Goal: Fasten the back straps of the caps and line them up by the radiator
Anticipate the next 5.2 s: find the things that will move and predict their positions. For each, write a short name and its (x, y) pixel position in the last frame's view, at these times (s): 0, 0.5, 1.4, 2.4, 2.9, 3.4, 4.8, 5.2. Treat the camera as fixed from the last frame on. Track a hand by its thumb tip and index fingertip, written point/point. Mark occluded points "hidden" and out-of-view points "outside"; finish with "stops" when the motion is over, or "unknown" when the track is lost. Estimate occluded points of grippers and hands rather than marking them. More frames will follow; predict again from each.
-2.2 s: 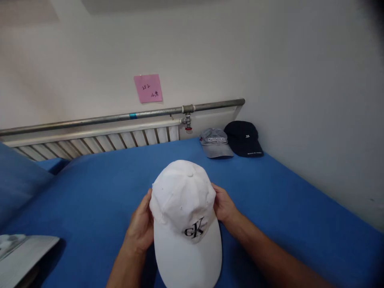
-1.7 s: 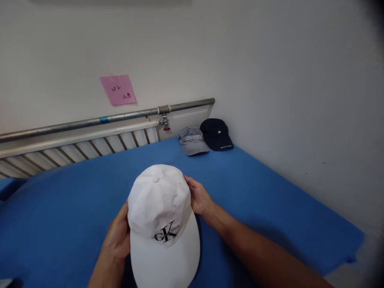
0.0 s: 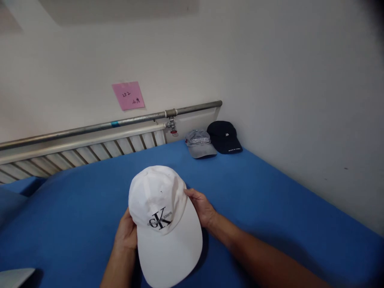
white cap with black CK logo: (164, 222) (167, 222) (137, 206) (173, 143) hidden hidden (174, 150) (173, 150)
left hand: (142, 203)/(149, 198) (147, 205)/(152, 199) (114, 204)/(117, 191) (141, 195)/(150, 193) (142, 196)/(150, 194) (144, 195)/(151, 194) (147, 195)/(153, 194) (149, 193)/(153, 192)
right hand: (183, 192)/(173, 195) (185, 187)/(172, 191) (170, 214)/(169, 214) (179, 156)/(181, 156) unknown

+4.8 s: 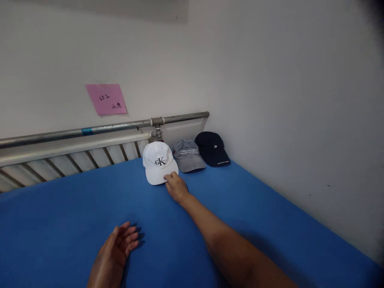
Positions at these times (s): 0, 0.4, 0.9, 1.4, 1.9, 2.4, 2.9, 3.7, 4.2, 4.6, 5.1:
off-white cap with brass buckle: outside outside outside outside (94, 205) (165, 230) (162, 235) (152, 226) (153, 232) stops
left hand: (122, 226)/(130, 225) (126, 224)/(131, 222) outside unknown
right hand: (168, 182)/(163, 179) (168, 205)/(163, 206) (154, 241)/(153, 244) (154, 242)/(154, 246) (162, 235)/(159, 229) (173, 247)/(172, 239) (168, 234)/(167, 232) outside (163, 268)/(154, 264) (160, 250)/(158, 251) (153, 263)/(156, 269)

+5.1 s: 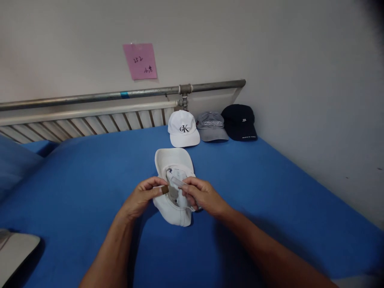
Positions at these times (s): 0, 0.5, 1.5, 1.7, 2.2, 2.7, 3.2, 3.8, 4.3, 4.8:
left hand: (166, 188)/(166, 185) (169, 186)/(169, 184) (169, 189)/(170, 188) (170, 189)/(171, 188) (169, 189)/(170, 188) (169, 188)/(170, 187) (169, 188)/(171, 187) (172, 189)/(170, 188) (170, 189)/(168, 187) (172, 197)/(171, 189)
right hand: (181, 186)/(183, 192) (179, 191)/(179, 194) (181, 195)/(183, 198) (181, 195)/(182, 197) (175, 193)/(175, 196) (176, 192)/(177, 195) (176, 193)/(178, 195) (176, 195)/(177, 197) (175, 193)/(179, 196) (178, 193)/(180, 197)

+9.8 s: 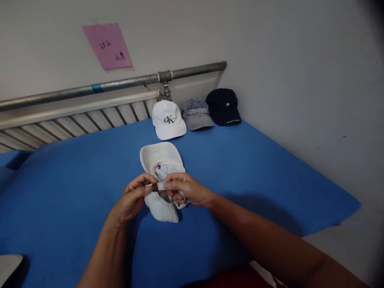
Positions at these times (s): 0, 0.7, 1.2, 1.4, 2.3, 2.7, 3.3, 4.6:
left hand: (153, 186)/(155, 183) (153, 187)/(155, 183) (155, 186)/(155, 183) (155, 184)/(154, 183) (159, 193)/(157, 183) (161, 190)/(159, 181) (162, 191)/(160, 182) (162, 195)/(163, 187)
right hand: (164, 186)/(165, 188) (163, 186)/(165, 189) (163, 187)/(165, 190) (163, 186)/(165, 189) (163, 187)/(166, 190) (163, 184)/(166, 188) (164, 189)/(166, 182) (170, 193)/(170, 184)

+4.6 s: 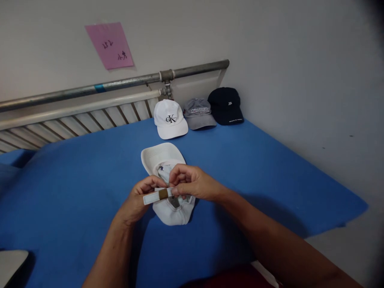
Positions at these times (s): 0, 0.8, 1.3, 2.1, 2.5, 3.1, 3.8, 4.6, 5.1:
left hand: (164, 194)/(165, 186) (165, 197)/(165, 188) (170, 192)/(170, 185) (163, 189)/(161, 193) (161, 192)/(164, 192) (166, 206)/(172, 207) (162, 185)/(165, 177) (169, 189)/(165, 182) (168, 189)/(164, 183)
right hand: (172, 192)/(172, 183) (170, 193)/(172, 187) (169, 194)/(165, 189) (181, 174)/(181, 170) (170, 185)/(171, 183) (170, 190)/(172, 190) (173, 187)/(173, 189) (175, 191)/(176, 201) (173, 192)/(176, 201)

